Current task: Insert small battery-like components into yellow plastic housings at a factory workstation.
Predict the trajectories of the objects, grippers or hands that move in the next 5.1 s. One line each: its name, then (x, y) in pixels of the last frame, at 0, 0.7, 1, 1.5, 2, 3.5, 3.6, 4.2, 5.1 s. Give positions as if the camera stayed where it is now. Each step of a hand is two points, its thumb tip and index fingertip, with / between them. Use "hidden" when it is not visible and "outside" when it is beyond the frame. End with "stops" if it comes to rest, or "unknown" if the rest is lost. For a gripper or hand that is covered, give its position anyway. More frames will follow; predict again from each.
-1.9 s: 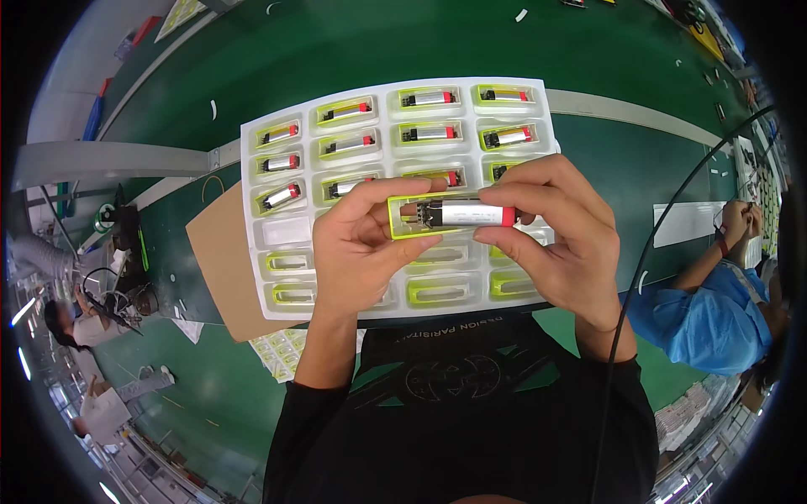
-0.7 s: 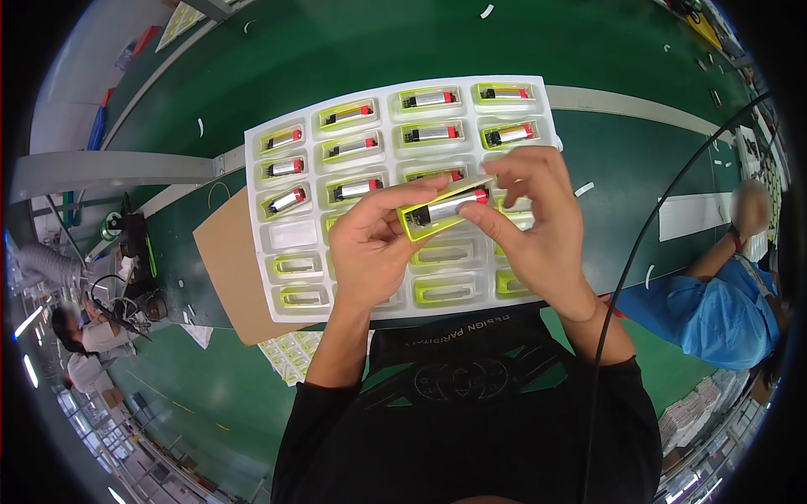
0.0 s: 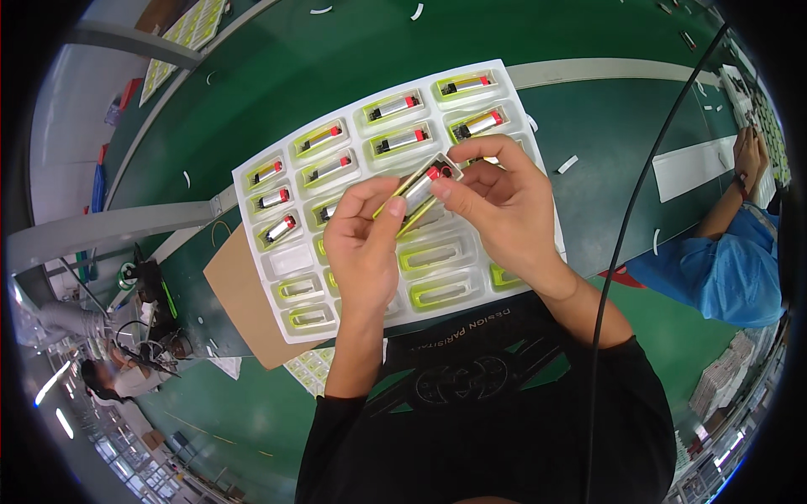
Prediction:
yellow translucent plastic housing: (419, 194) (429, 195) (434, 207) (421, 201) (439, 193) (285, 257) (282, 259) (290, 265) hidden
silver battery component with red cap: (421, 189) (430, 192) (433, 215) (421, 200) hidden (287, 255) (285, 258) (292, 265) hidden
left hand: (398, 204)/(392, 178) (412, 209)/(418, 175) (417, 226)/(420, 192) (413, 210)/(416, 179) (427, 203)/(418, 175) (287, 265)/(282, 249) (279, 268)/(275, 253) (280, 272)/(277, 258) (342, 254)/(336, 233)
right hand: (437, 191)/(450, 151) (437, 203)/(425, 169) (445, 204)/(435, 189) (513, 206)/(523, 130) (452, 197)/(457, 177) (470, 215)/(468, 176) (476, 209)/(475, 171) (522, 144)/(522, 127) (541, 82)/(523, 77)

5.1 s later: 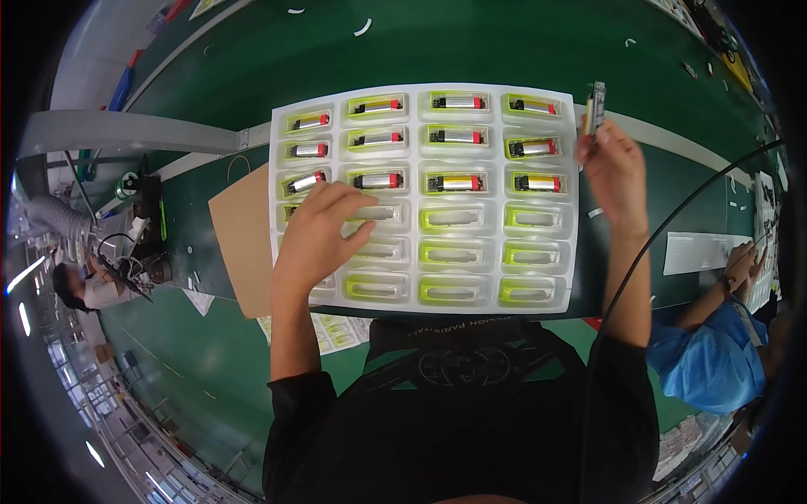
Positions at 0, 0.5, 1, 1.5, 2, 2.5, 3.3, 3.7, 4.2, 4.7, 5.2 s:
yellow translucent plastic housing: (376, 214) (370, 225) (445, 191) (433, 210) (407, 213) (408, 218) (467, 205) (474, 215) (480, 207) (479, 210) (481, 202)
silver battery component with red cap: (594, 111) (501, 175) (513, 183) (500, 208) (485, 205) (480, 216) (492, 214) (475, 213) (478, 206) (476, 212) (473, 218)
left hand: (363, 226)/(365, 204) (360, 220)/(360, 190) (422, 195)/(422, 151) (443, 220)/(456, 185) (435, 203)/(430, 180) (434, 212)/(428, 179) (444, 231)/(425, 173) (445, 234)/(439, 195) (455, 226)/(453, 180) (461, 218)/(463, 189) (462, 211)/(457, 177)
right hand: (602, 131)/(586, 119) (499, 200)/(486, 174) (498, 217)/(498, 180) (502, 236)/(511, 192) (506, 243)/(519, 189) (523, 238)/(524, 195) (519, 238)/(521, 207) (506, 234)/(500, 202) (494, 209)/(498, 186) (496, 222)/(499, 195) (504, 214)/(512, 182)

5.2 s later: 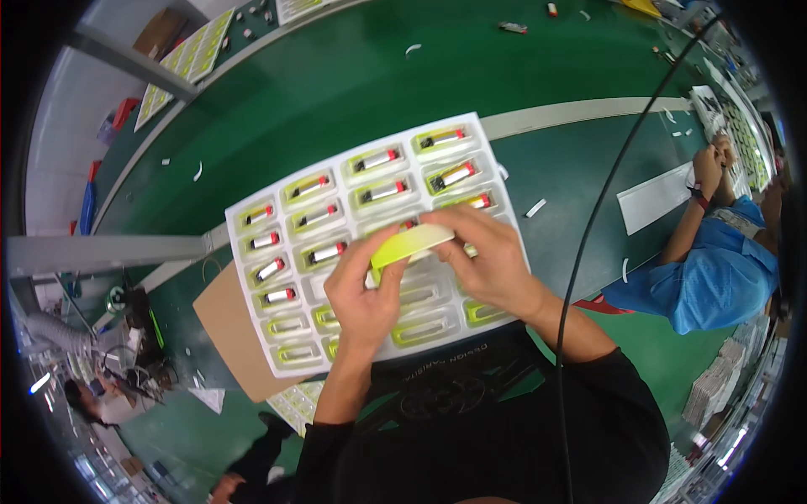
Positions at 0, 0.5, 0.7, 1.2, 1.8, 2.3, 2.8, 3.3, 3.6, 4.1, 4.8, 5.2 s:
yellow translucent plastic housing: (411, 244) (399, 284) (402, 301) (388, 313) (329, 286) stops
yellow translucent plastic housing: (404, 266) (404, 266) (404, 266) (404, 266) (404, 266) (387, 272) (378, 272) (337, 257) (355, 274) (370, 287) (370, 295) (371, 298)
silver battery component with red cap: (399, 263) (393, 271) (396, 289) (353, 287) (329, 285) stops
silver battery component with red cap: (551, 10) (551, 10) (551, 10) (551, 10) (551, 10) (551, 10) (551, 10) (488, 8) (414, 126) (404, 241) (407, 247) (403, 247)
left hand: (401, 257)/(387, 229) (387, 274)/(351, 256) (398, 278)/(348, 267) (391, 333)/(383, 303) (318, 290)/(313, 278) (360, 311)/(344, 277) (388, 282)/(368, 244) (346, 267)/(317, 236) (352, 259)/(344, 238) (392, 274)/(379, 235) (387, 275)/(376, 251) (377, 267)/(371, 249)
right hand: (436, 248)/(431, 219) (439, 283)/(429, 270) (430, 317)/(429, 311) (417, 317)/(399, 294) (425, 269)/(415, 239) (412, 274)/(409, 269) (438, 156)/(437, 155) (483, 13)/(494, 10) (442, 133)/(425, 118) (432, 257)/(419, 213) stops

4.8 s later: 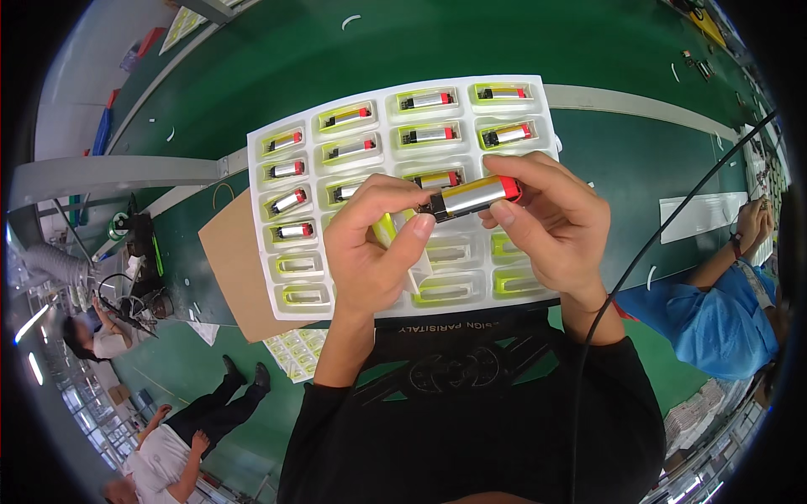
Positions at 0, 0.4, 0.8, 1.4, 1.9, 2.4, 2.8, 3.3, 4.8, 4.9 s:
yellow translucent plastic housing: (403, 246) (404, 249) (394, 260) (423, 233) (443, 223) (441, 215) (453, 209) (462, 224) (443, 219) (444, 218)
silver battery component with red cap: (469, 198) (468, 198) (457, 220) (473, 208) (452, 221) (435, 211) (455, 206) hidden (448, 218) (449, 218)
silver battery component with red cap: hidden hidden hidden hidden hidden hidden hidden (712, 102) (712, 102) (672, 80)
left hand: (430, 226)/(423, 197) (420, 215)/(416, 193) (405, 233)/(406, 204) (416, 243)/(398, 152) (438, 244)/(428, 197) (437, 232)/(431, 191) (445, 230)/(439, 186) (449, 233)/(450, 210) (428, 219)/(428, 207) (432, 218)/(431, 205)
right hand: (491, 213)/(486, 160) (487, 218)/(486, 159) (501, 229)/(486, 189) (487, 231)/(484, 187) (494, 238)/(486, 201) (477, 222)/(464, 187) (467, 213)/(467, 180) (480, 238)/(485, 207) (625, 106)/(631, 98) (647, 84)/(659, 83)

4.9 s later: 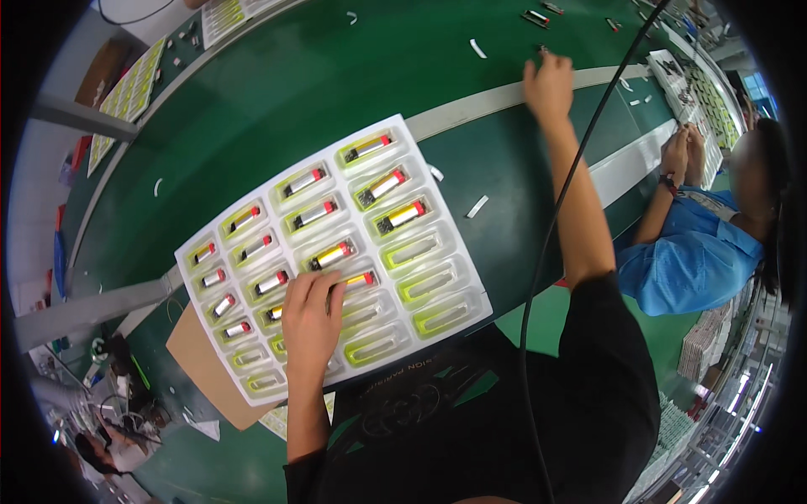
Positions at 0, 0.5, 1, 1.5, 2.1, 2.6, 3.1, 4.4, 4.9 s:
yellow translucent plastic housing: (351, 283) (335, 291) stops
yellow translucent plastic housing: (412, 248) (416, 249) (356, 256) (303, 317) (293, 341) (293, 329) (292, 317) (350, 304) (351, 289)
silver battery component with red cap: (353, 282) (336, 291) stops
silver battery component with red cap: (545, 53) (486, 101) (309, 305) (250, 357) (247, 354) (300, 325) (318, 315) (312, 328) (326, 309)
left hand: (341, 286)/(335, 275) (408, 265)/(418, 243) (368, 297)/(348, 243) (287, 307)/(299, 266) (317, 307)/(295, 289) (315, 307)/(318, 295) (313, 304)/(301, 274) (364, 323)/(324, 295) (362, 314)/(327, 280)
right hand: (529, 65)/(542, 58) (495, 77)/(473, 75) (406, 246)/(387, 196) (369, 298)/(347, 275) (368, 301)/(347, 277) (371, 286)/(360, 255) (373, 308)/(347, 266) (390, 305)/(361, 283) (369, 289)/(357, 257)

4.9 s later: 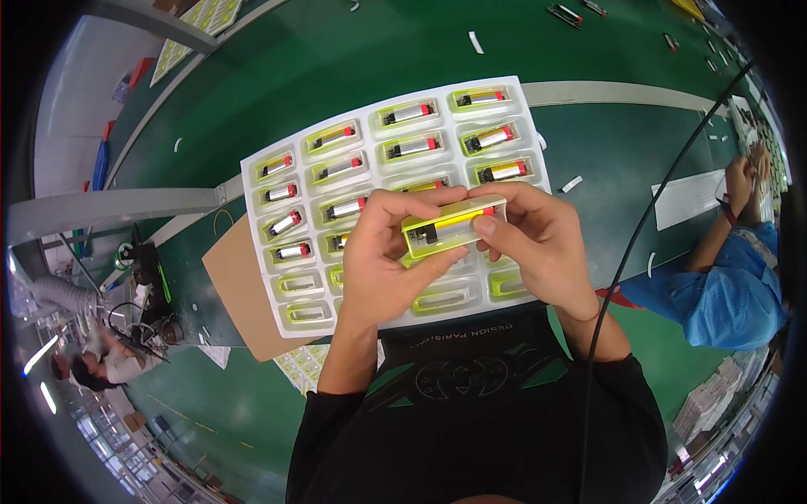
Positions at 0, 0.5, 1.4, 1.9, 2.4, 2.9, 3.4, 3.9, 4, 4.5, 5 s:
yellow translucent plastic housing: (454, 224) (447, 222) (484, 258) (486, 261) (504, 210) (508, 205) stops
silver battery component with red cap: (454, 226) (464, 230) (487, 242) (484, 238) (500, 217) (510, 204) stops
silver battery component with red cap: (567, 13) (567, 13) (567, 13) (567, 13) (567, 13) (567, 13) (464, 62) (395, 158) (396, 161) (414, 144) (632, 150)
battery component with black display: (562, 18) (562, 18) (562, 18) (562, 18) (562, 18) (562, 18) (452, 74) (416, 179) (418, 180) (426, 169) hidden
left hand: (463, 251)/(439, 205) (449, 227)/(451, 194) (446, 233)/(419, 207) (464, 238)/(439, 210) (492, 215)/(488, 201) (287, 268)/(283, 248) (347, 257)/(343, 233) (275, 218)/(275, 197) (293, 230)/(295, 210) (386, 184)/(383, 161) (525, 187)/(529, 176)
right hand: (478, 226)/(469, 192) (474, 230)/(465, 201) (509, 269)/(533, 248) (502, 269)/(524, 240) (519, 215)/(518, 198) (513, 64)/(515, 53) (486, 38)/(480, 46) (424, 175)/(420, 153) (424, 178)/(422, 160) (440, 152)/(436, 140) (610, 128)/(584, 117)

